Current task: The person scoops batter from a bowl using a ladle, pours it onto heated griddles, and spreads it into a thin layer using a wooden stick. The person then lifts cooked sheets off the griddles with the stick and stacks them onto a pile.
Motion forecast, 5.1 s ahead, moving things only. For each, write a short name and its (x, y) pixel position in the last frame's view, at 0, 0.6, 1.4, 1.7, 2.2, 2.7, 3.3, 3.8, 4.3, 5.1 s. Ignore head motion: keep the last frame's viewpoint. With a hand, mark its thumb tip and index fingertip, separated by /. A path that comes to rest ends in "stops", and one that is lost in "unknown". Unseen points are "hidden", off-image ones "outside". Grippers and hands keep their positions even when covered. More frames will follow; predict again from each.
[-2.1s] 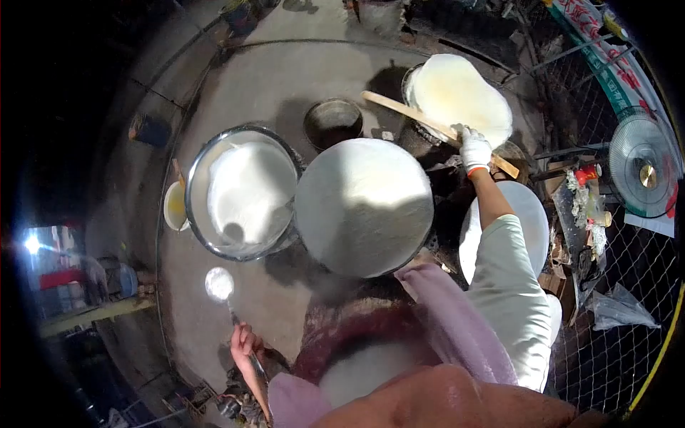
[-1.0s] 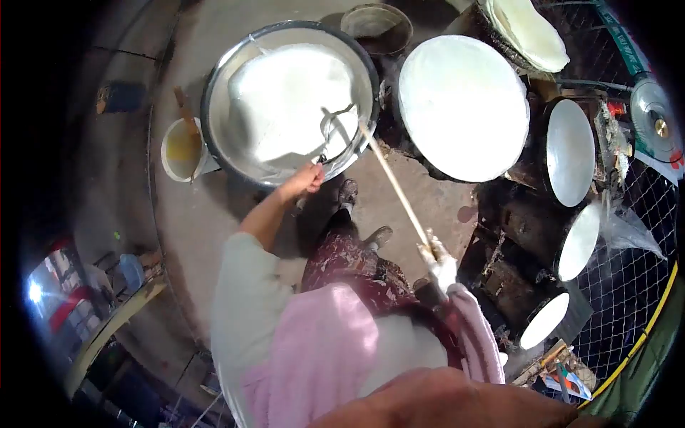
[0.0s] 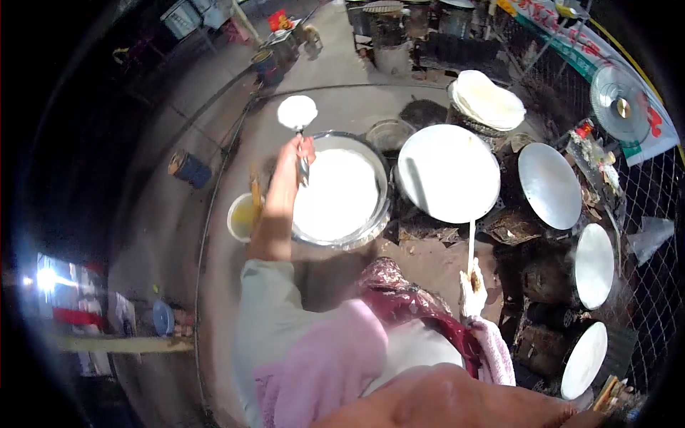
metal ladle: (300, 135) (539, 188) (555, 169) (539, 135) (517, 157) (507, 169) (507, 178) (505, 175) (520, 171) (495, 164)
flat wooden stick: (472, 238) (553, 251) (566, 206) (571, 202) (559, 179) (554, 182) (566, 175) (561, 174) (547, 180) (520, 189)
left hand: (301, 134)/(312, 139) (528, 184)/(532, 191) (554, 181)/(550, 174) (540, 153)/(537, 150) (521, 175)/(516, 175) (514, 189)/(511, 192) (514, 198)/(511, 202) (509, 189)/(505, 192) (519, 181)/(515, 178) (496, 183)/(493, 182)
right hand: (463, 278)/(474, 264) (540, 287)/(545, 284) (558, 225)/(558, 227) (564, 221)/(566, 223) (558, 202)/(554, 204) (561, 205)/(557, 207) (577, 200)/(574, 197) (576, 188)/(571, 185) (578, 198)/(573, 194) (516, 199)/(512, 202)

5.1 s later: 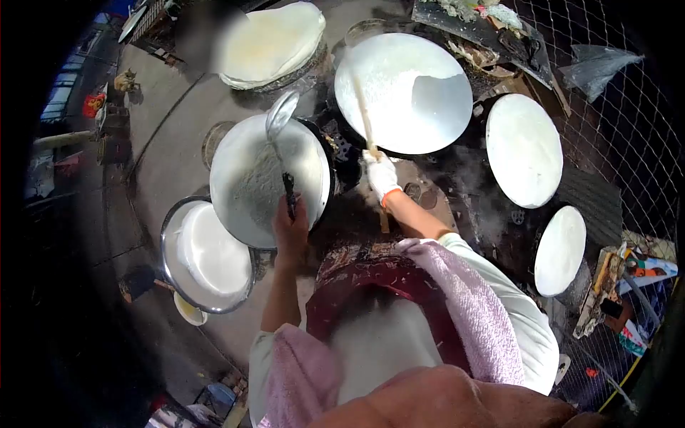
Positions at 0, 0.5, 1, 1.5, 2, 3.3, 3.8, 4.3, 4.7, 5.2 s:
metal ladle: (285, 171) (288, 195) (337, 192) (360, 177) (380, 163) (401, 108) (371, 70) (459, 248) (501, 329) (518, 329)
flat wooden stick: (367, 131) (400, 131) (441, 112) (451, 91) (479, 105) (436, 120) (420, 178) (471, 276) (466, 343) (501, 330)
left hand: (299, 200)/(297, 196) (307, 221)/(307, 221) (359, 218)/(360, 217) (381, 200)/(377, 202) (398, 195)/(398, 197) (406, 118)/(403, 119) (378, 100)/(379, 102) (440, 243)/(440, 255) (495, 324)/(490, 333) (511, 328)/(508, 336)
right hand: (365, 151)/(366, 152) (417, 167)/(424, 172) (465, 148)/(470, 153) (477, 122)/(485, 111) (481, 153)/(485, 142) (451, 160)/(445, 159) (436, 196)/(438, 183) (446, 303)/(454, 302) (433, 356)/(439, 360) (473, 348)/(479, 351)

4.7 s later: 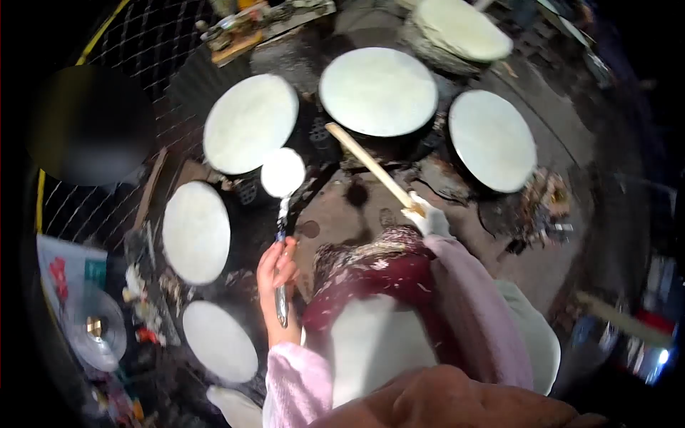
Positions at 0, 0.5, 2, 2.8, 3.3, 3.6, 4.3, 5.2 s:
metal ladle: (281, 223) (267, 204) (422, 421) outside outside outside outside outside
flat wooden stick: (378, 172) (349, 126) (280, 354) (253, 380) (274, 423) outside outside (245, 404)
thin round cooked sheet: (295, 393) (295, 393) (295, 393) (303, 396) outside outside outside (230, 423)
left hand: (275, 245)/(289, 241) (265, 226)/(279, 216) (430, 419)/(423, 417) outside outside outside outside outside
right hand: (407, 213)/(416, 194) (386, 152)/(390, 137) (301, 349)/(300, 345) (273, 375)/(264, 372) (291, 416)/(282, 412) outside outside (227, 399)/(227, 402)

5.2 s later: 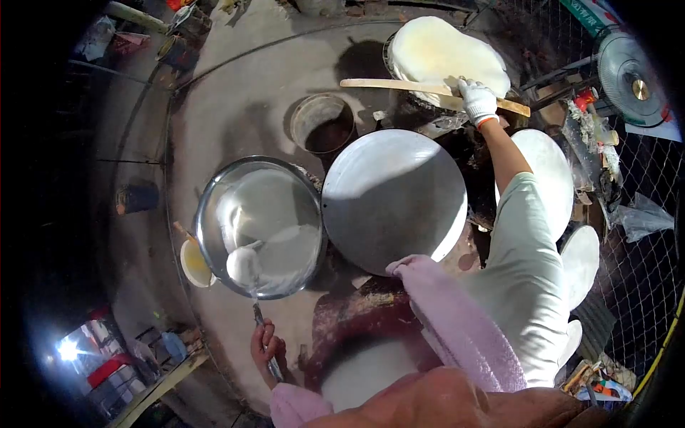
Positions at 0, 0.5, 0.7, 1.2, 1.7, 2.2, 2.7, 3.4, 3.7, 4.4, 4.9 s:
metal ladle: (256, 307) (251, 298) (271, 277) (290, 251) (293, 305) (181, 327) (209, 270) (431, 207) (388, 191) (288, 253) (289, 261)
flat wooden stick: (435, 94) (428, 158) (396, 239) (367, 294) (334, 307) (334, 317) (382, 295) (468, 218) (440, 211) (444, 212) (416, 203)
thin round cooked sheet: (447, 59) (455, 83) stops
left hand: (255, 327)/(266, 320) (258, 312)/(263, 314) (265, 293)/(265, 290) (287, 259)/(282, 261) (290, 306)/(295, 311) (182, 330)/(192, 335) (210, 277)/(224, 283) (432, 214)/(433, 222) (393, 217)/(387, 207) (299, 278)/(303, 281) (301, 282)/(303, 285)
right hand: (466, 92)/(462, 82) (457, 197)/(463, 175) (423, 316)/(436, 299) (374, 346)/(387, 336) (391, 375)/(389, 371) (355, 366)/(362, 354) (377, 344)/(389, 334) (465, 270)/(480, 255) (435, 259)/(436, 248) (447, 256)/(451, 247) (432, 242)/(430, 234)

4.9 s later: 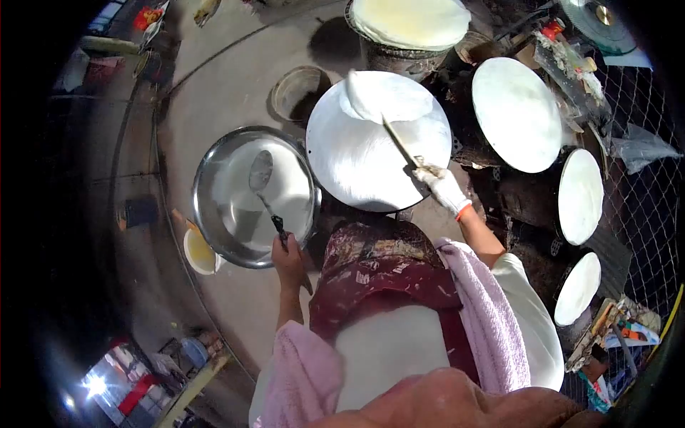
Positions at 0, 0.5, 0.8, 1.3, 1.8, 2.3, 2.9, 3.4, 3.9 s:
metal ladle: (274, 216) (283, 236) (289, 244) (295, 249) (305, 190) (352, 235) (239, 277) (257, 280) (296, 286)
flat wooden stick: (394, 137) (381, 140) (386, 132) (390, 146) (400, 136) (431, 184) (365, 188) (396, 170) (425, 175)
left hand: (288, 236)/(291, 239) (300, 250)/(304, 255) (306, 256)/(311, 262) (313, 262)/(317, 269) (313, 206)/(306, 209) (349, 259)/(346, 257) (253, 292)/(254, 291) (273, 295)/(275, 296) (311, 300)/(315, 305)
right hand: (418, 174)/(416, 168) (432, 169)/(427, 159) (432, 154)/(427, 150) (443, 149)/(435, 145) (452, 143)/(444, 137) (462, 203)/(457, 196) (366, 216)/(373, 218) (408, 214)/(414, 219) (437, 199)/(440, 200)

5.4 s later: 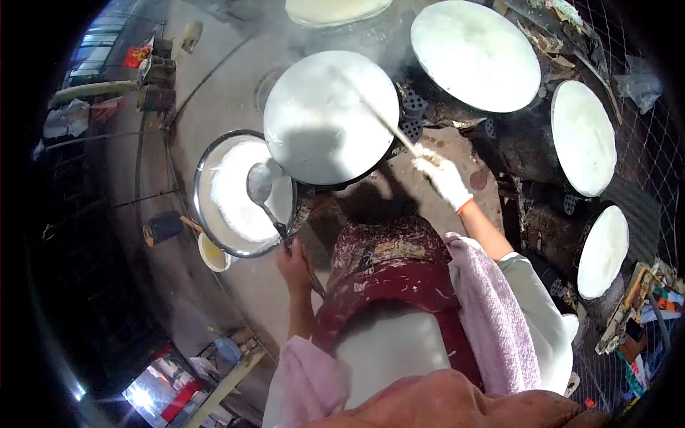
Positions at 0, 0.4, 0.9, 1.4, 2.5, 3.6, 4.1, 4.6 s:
metal ladle: (277, 224) (283, 157) (311, 136) (284, 156) (347, 253) (570, 305) (611, 242) (629, 252)
flat wooden stick: (387, 124) (396, 113) (356, 164) (332, 164) (425, 292) (541, 321) (604, 297) (611, 290)
left hand: (296, 239)/(300, 245) (296, 168)/(297, 179) (318, 145)/(317, 148) (278, 165)/(286, 167) (326, 243)/(329, 260) (564, 302)/(559, 314) (606, 235)/(605, 251) (627, 250)/(624, 262)
right hand: (420, 163)/(417, 154) (427, 153)/(425, 146) (364, 206)/(366, 196) (349, 209)/(353, 201) (386, 323)/(402, 321) (509, 337)/(510, 335) (578, 308)/(576, 310) (590, 299)/(589, 305)

